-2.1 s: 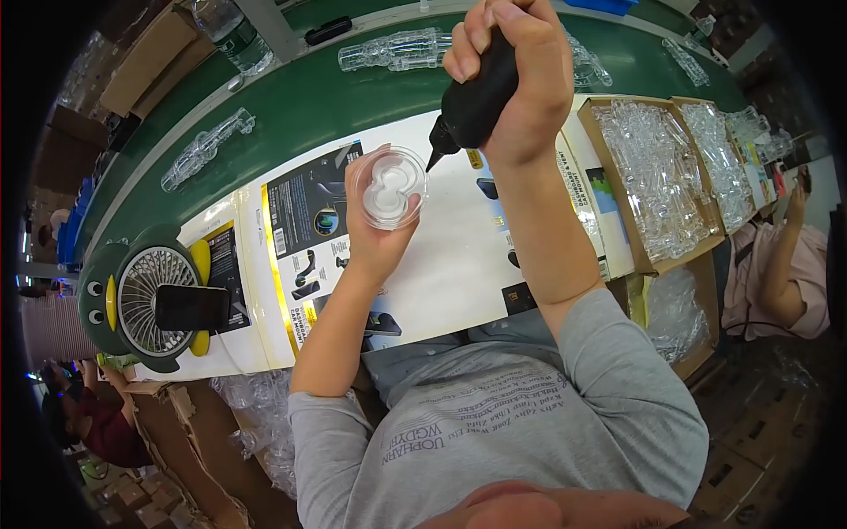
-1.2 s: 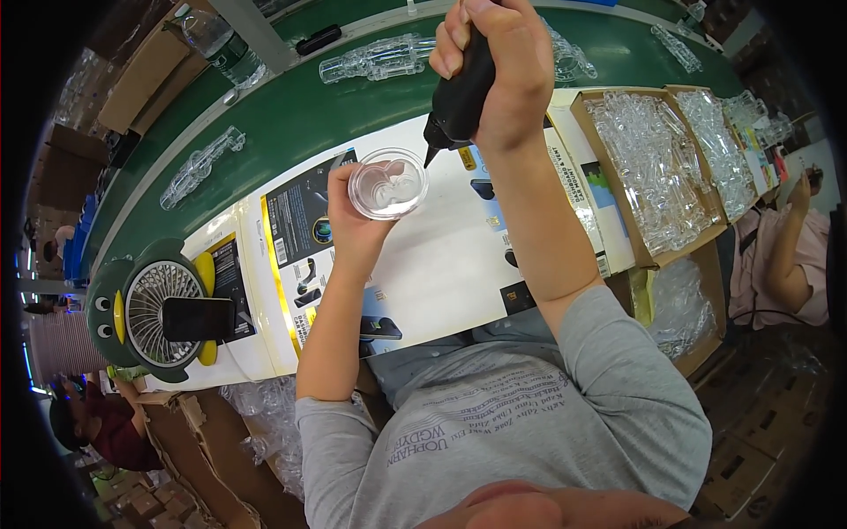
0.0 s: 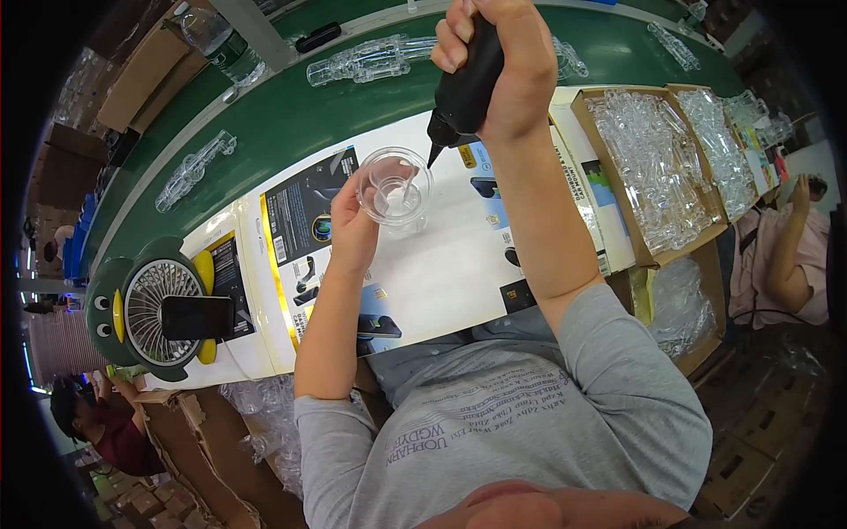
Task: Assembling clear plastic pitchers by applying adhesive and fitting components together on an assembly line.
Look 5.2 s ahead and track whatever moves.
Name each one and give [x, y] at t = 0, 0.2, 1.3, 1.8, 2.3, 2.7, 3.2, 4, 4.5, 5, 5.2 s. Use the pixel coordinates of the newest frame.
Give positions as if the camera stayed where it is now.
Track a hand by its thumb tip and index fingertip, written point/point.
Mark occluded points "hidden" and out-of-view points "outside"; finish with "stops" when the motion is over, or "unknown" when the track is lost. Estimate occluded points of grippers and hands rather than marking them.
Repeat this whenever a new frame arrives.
black glue bottle: [466, 87] [468, 87] [466, 90] [464, 92] [458, 99] [453, 105] [439, 122] [432, 128] [448, 105] [362, 113] [357, 143]
clear plastic flanged leg piece: [394, 188] [397, 195] [414, 228] [419, 234] [423, 240] [428, 248] [435, 259] [439, 261] [444, 254] [387, 293] [369, 281]
left hand: [376, 185]/[390, 159] [375, 190]/[398, 167] [401, 219]/[428, 202] unknown

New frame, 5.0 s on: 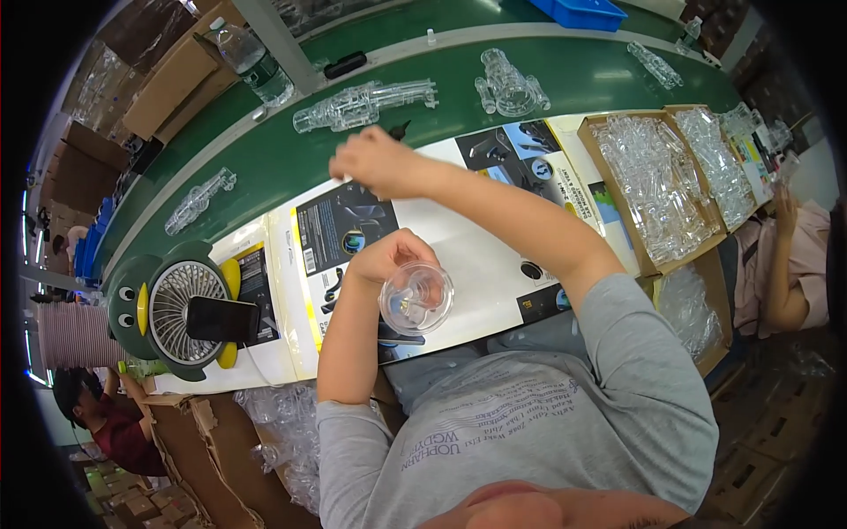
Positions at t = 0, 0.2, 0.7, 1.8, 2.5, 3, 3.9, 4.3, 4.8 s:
black glue bottle: [393, 138] [384, 167] [390, 171] stops
clear plastic flanged leg piece: [416, 298] [400, 286] [389, 193] [391, 85] [388, 175] [399, 196] stops
clear plastic body with side arms: [510, 86] [510, 86] [510, 86] [407, 26] [200, 208] [213, 220] stops
left hand: [396, 281]/[433, 275] [391, 271]/[421, 251] [365, 200]/[363, 165] [298, 93]/[303, 77] [146, 239]/[153, 198] [145, 267]/[143, 191] stops
right hand: [363, 181]/[345, 176] [381, 207]/[363, 212] [407, 210]/[396, 183] [415, 95]/[413, 70] [431, 222]/[383, 141] [428, 242]/[387, 166] [429, 239]/[385, 166] stops

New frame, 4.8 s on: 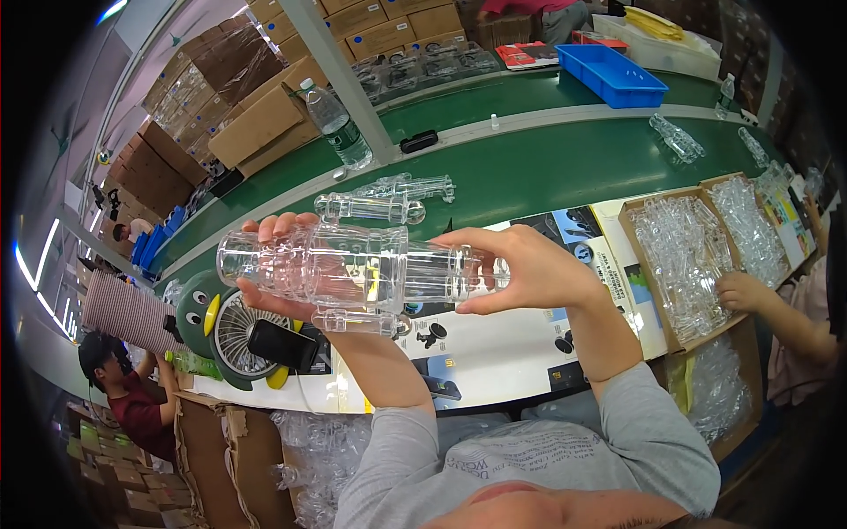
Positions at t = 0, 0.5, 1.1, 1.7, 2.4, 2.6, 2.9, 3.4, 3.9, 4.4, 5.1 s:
clear plastic flanged leg piece: [453, 274] [441, 287] [431, 319] [430, 283] [468, 308] [469, 312] [462, 316] [430, 329] [474, 281] [459, 278] [585, 155]
clear plastic body with side arms: [323, 263] [326, 287] [319, 337] [330, 269] [364, 210] [367, 208] [366, 208] [317, 353] [304, 291] [279, 306] [510, 151]
left hand: [243, 285]/[249, 225] [231, 326]/[235, 243] [237, 414]/[214, 311] [241, 276]/[258, 208] [312, 207]/[283, 177] [321, 207]/[292, 173] [315, 208]/[286, 178] [235, 436]/[186, 330] [242, 294]/[244, 218] [247, 285]/[240, 222] [223, 286]/[213, 265]
right hand: [469, 310]/[440, 243] [451, 310]/[435, 258] [443, 321]/[425, 286] [433, 317]/[433, 275] [441, 264]/[395, 297] [443, 261]/[395, 297] [435, 276]/[394, 298] [432, 335]/[415, 291] [454, 301]/[447, 252] [438, 303]/[430, 251] [562, 169]/[559, 140]

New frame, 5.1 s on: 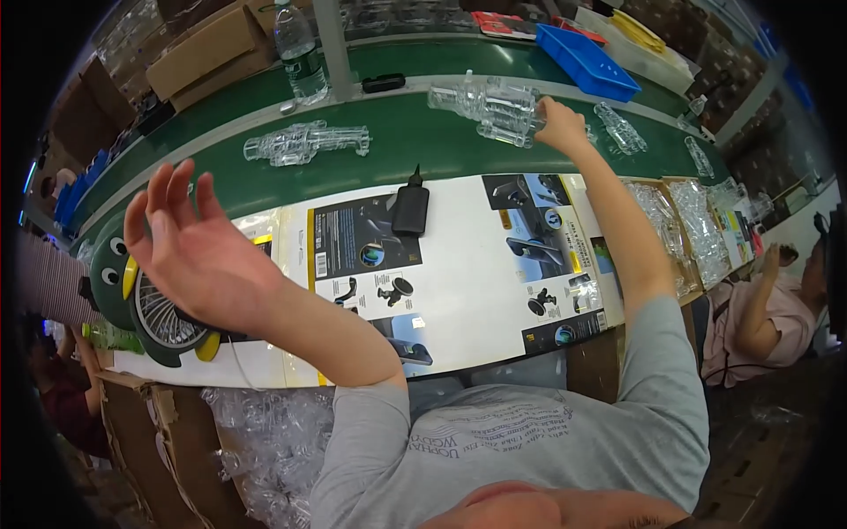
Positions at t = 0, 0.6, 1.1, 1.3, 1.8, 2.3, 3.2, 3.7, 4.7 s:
black glue bottle: [412, 208] [412, 208] [412, 208] [401, 221] [392, 201] [398, 149] [537, 129] [534, 132] [547, 157]
clear plastic body with side arms: [492, 107] [513, 122] [509, 116] [481, 122] stops
clear plastic flanged leg piece: hidden hidden hidden hidden hidden hidden [347, 304] [347, 294] [421, 222]
left hand: [155, 220]/[143, 188] [168, 218]/[155, 186] [221, 476]/[157, 450] unknown
right hand: [537, 135]/[539, 108] [555, 128]/[552, 115] [506, 136]/[485, 119] [425, 196]/[396, 195] [417, 194]/[385, 184] [397, 133]/[395, 101] [546, 106]/[536, 74] [535, 103]/[539, 76] [593, 106]/[544, 113]

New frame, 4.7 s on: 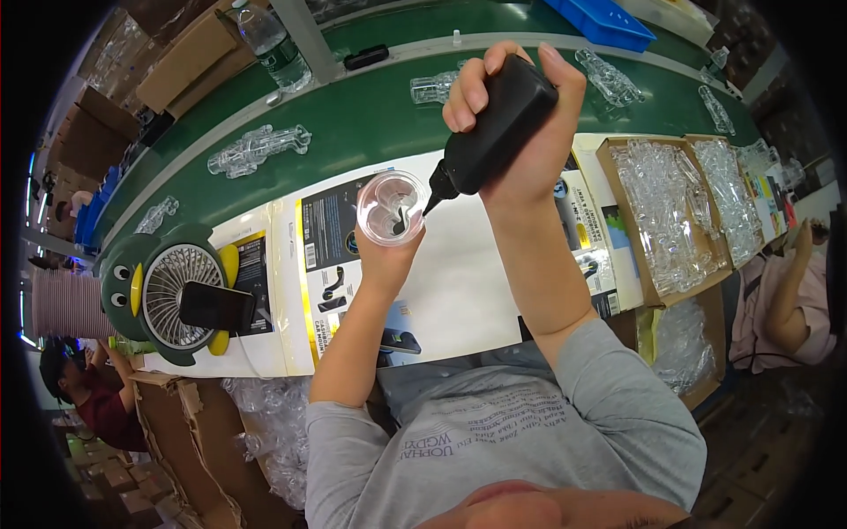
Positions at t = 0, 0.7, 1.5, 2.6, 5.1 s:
black glue bottle: [495, 128] [497, 136] [503, 132] [520, 118] hidden
clear plastic flanged leg piece: [393, 208] [397, 213] [400, 216] [407, 203] [419, 223]
left hand: [424, 214]/[392, 179] [428, 218]/[399, 185] [426, 220]/[403, 187] [431, 217]/[400, 177] [409, 223]/[413, 195]
right hand: [562, 51]/[493, 70] [550, 50]/[495, 83] [553, 48]/[499, 80] [570, 43]/[527, 68] unknown

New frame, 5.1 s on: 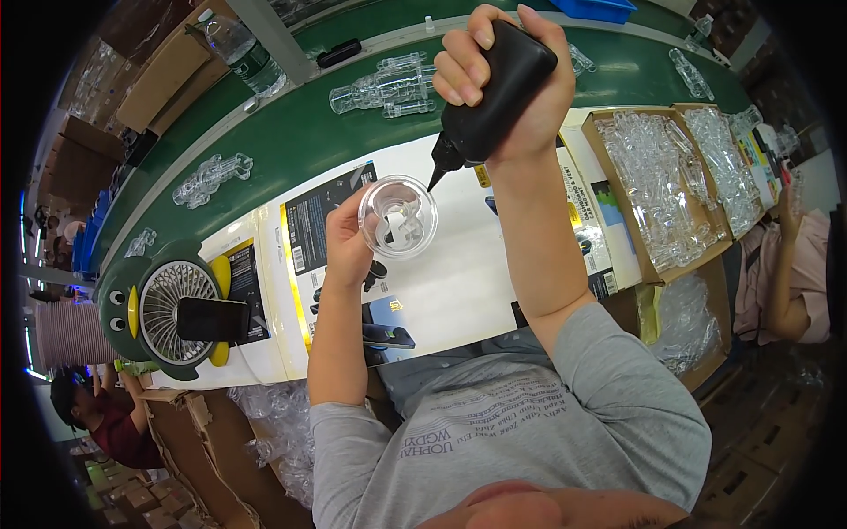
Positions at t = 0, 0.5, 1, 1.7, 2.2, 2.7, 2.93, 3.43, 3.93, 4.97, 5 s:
black glue bottle: hidden hidden [489, 100] [477, 108] [465, 118] [451, 132] [445, 139] [453, 130] [454, 85] [414, 149] [414, 149]
clear plastic flanged leg piece: [398, 217] [407, 234] [414, 243] [422, 251] [428, 260] [433, 265] [432, 265] [434, 262] [364, 202] [341, 163] [354, 139]
left hand: [387, 218]/[390, 189] [388, 229]/[406, 202] [397, 237]/[419, 210] [407, 246]/[426, 222] [413, 253]/[430, 230] [418, 256]/[433, 239] [412, 255]/[424, 243] [420, 254]/[432, 233] [347, 185]/[366, 167] [323, 179]/[326, 156] [324, 175]/[325, 154]

